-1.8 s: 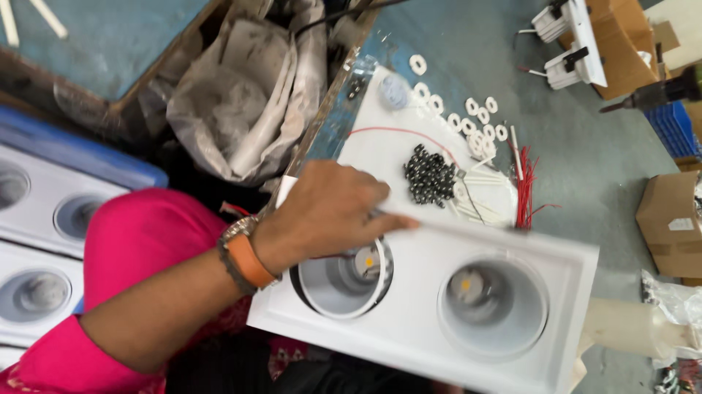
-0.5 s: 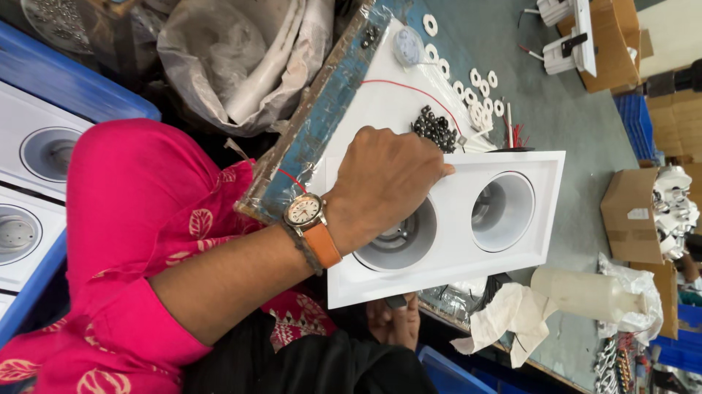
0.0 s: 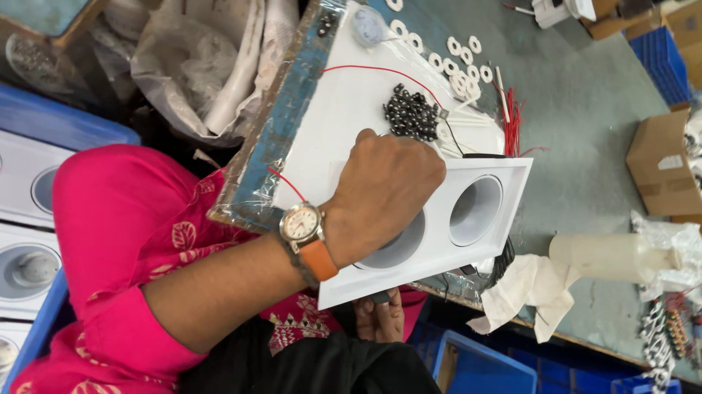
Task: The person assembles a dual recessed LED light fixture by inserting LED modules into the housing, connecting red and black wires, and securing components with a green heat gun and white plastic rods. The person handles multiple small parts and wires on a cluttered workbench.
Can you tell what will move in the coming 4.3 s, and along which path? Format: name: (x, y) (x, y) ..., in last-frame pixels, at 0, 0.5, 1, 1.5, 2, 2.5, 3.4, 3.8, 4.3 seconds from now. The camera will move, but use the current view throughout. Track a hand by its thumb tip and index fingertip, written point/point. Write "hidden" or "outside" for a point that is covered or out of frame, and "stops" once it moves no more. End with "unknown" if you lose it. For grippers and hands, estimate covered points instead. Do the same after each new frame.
white dual LED light fixture: (431, 228) (446, 225) (437, 222) (449, 229) (427, 225) (397, 228) (384, 235) (384, 233) (413, 231)
left hand: (410, 173)/(406, 182) (410, 178)/(408, 177) (283, 167)/(309, 131) (378, 243)/(409, 195) (350, 214)/(366, 193) (336, 240)/(345, 213) (307, 270)/(312, 255) (292, 269)/(302, 256) (346, 255)/(352, 225)
right hand: (377, 298)/(375, 288) (408, 333)/(403, 320) (367, 303)/(382, 262) (397, 295)/(405, 276) (374, 303)/(417, 286) (351, 280)/(370, 258) (290, 318)/(293, 296) (302, 316)/(300, 302) (445, 326)/(448, 299)

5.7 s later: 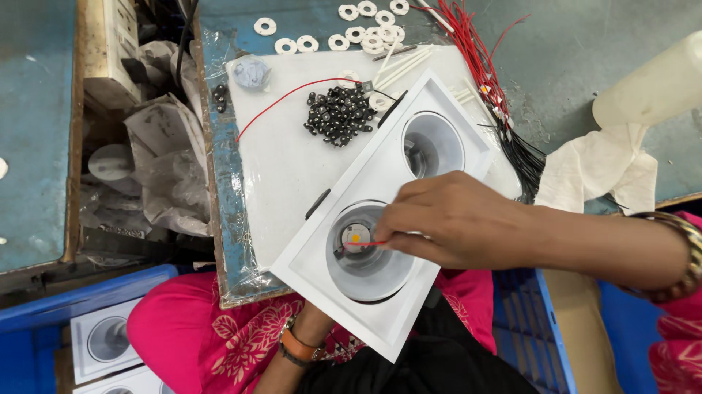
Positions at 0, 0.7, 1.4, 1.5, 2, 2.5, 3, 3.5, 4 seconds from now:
white dual LED light fixture: (393, 197) (401, 204) (403, 206) (402, 206) (404, 200) (405, 198) stops
red LED lead wire: (375, 243) (372, 249) (375, 266) (374, 266) (372, 266) (379, 262) (379, 256) (382, 285) (373, 297)
left hand: (389, 280)/(370, 229) (383, 265)/(354, 220) (380, 264)/(352, 221) (380, 264)/(353, 220) (374, 254)/(359, 228) (377, 258)/(360, 233) (377, 258)/(360, 233) (377, 259)/(361, 229) (377, 254)/(351, 213)
right hand: (389, 246)/(384, 236) (395, 241)/(396, 233) (399, 247)/(388, 236) (397, 243)/(397, 233) (392, 233)/(398, 223) (389, 235)/(388, 226) (393, 235)/(390, 226) (397, 242)/(368, 237) (396, 295)/(395, 272)

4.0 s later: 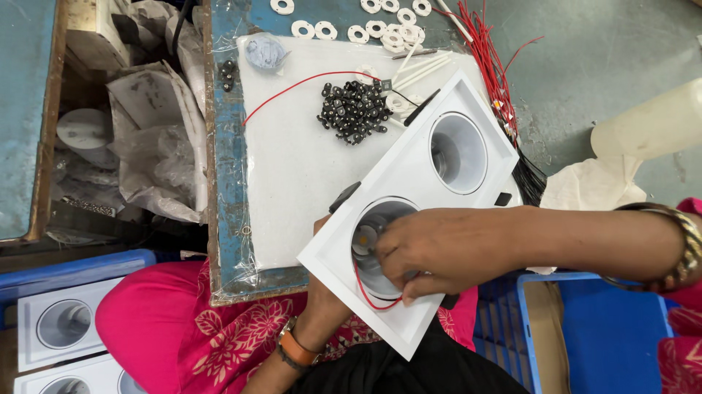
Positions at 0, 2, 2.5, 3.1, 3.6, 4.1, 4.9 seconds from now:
white dual LED light fixture: (417, 204) hidden hidden (399, 199) (404, 200) (408, 202) (410, 204)
red LED lead wire: (378, 306) (400, 253) (400, 253) (397, 256) (411, 239) (390, 251) (389, 254)
right hand: (403, 306)/(402, 281) (488, 273)/(478, 263) (485, 264)/(481, 259) (497, 262)/(490, 236) (470, 259)/(466, 247) (404, 243)/(405, 232) (399, 233)/(399, 233)

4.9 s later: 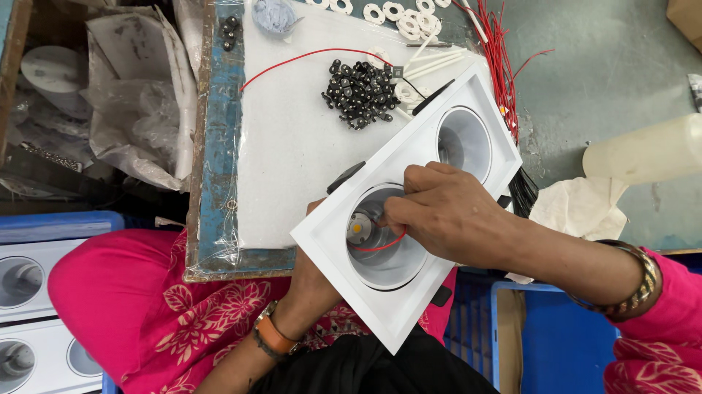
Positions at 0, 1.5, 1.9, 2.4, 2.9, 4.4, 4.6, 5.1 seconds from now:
white dual LED light fixture: (417, 197) (413, 194) (412, 190) (412, 190) (411, 191) (412, 187) (417, 175) (400, 119)
red LED lead wire: (386, 245) (370, 257) (357, 259) (352, 258) (356, 254) (346, 242) (356, 214) (301, 125)
left hand: (374, 250)/(354, 197) (365, 252)/(353, 224) (364, 254)/(350, 224) (365, 252)/(350, 226) (365, 260)/(349, 229) (373, 255)/(352, 214) (382, 247)/(358, 199) (370, 200)/(367, 178)
right hand: (402, 225)/(404, 225) (396, 228)/(404, 225) (390, 229)/(391, 218) (386, 235)/(385, 224) (391, 235)/(391, 227) (387, 234)/(382, 227) (397, 233)/(378, 217) (362, 212)/(348, 213)

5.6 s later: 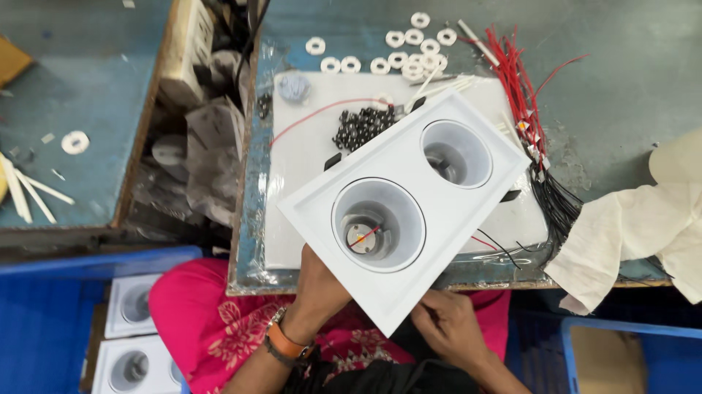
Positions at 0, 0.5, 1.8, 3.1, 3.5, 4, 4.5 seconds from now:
white dual LED light fixture: (408, 199) (401, 208) (411, 214) (393, 215) (398, 215) (392, 214) (384, 215)
red LED lead wire: (364, 235) (364, 255) (348, 240) hidden hidden hidden hidden
left hand: (382, 263)/(364, 230) (369, 274)/(352, 240) (357, 237)/(351, 224) (359, 238)/(351, 224) (358, 242)/(353, 226) (355, 242)/(354, 224) (356, 247)/(352, 219)
right hand: (413, 305)/(405, 296) (399, 335)/(390, 312) (382, 240)/(358, 240) (370, 230)/(365, 227) (386, 232)/(357, 224) (400, 232)/(394, 219) (382, 233)/(372, 230)

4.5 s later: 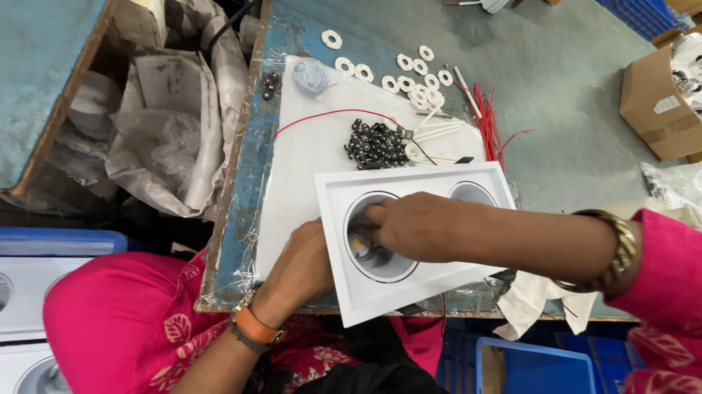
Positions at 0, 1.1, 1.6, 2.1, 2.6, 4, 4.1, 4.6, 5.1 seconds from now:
white dual LED light fixture: (420, 232) (434, 233) (433, 235) (441, 231) (441, 231) (431, 238) (432, 239) (431, 244) (429, 244)
left hand: (360, 255)/(360, 226) (349, 263)/(347, 239) (394, 337)/(373, 263) (388, 350)/(335, 276) (384, 356)/(338, 274) (379, 348)/(344, 268) (380, 348)/(347, 269) (373, 341)/(344, 284) (373, 354)/(354, 274)
right hand: (385, 245)/(369, 240) (402, 259)/(400, 251) (394, 261)/(394, 254) (385, 250)/(384, 245) (496, 267)/(465, 244) (468, 272)/(477, 265) (470, 275)/(476, 268) (467, 279)/(470, 274) (462, 281)/(469, 277)

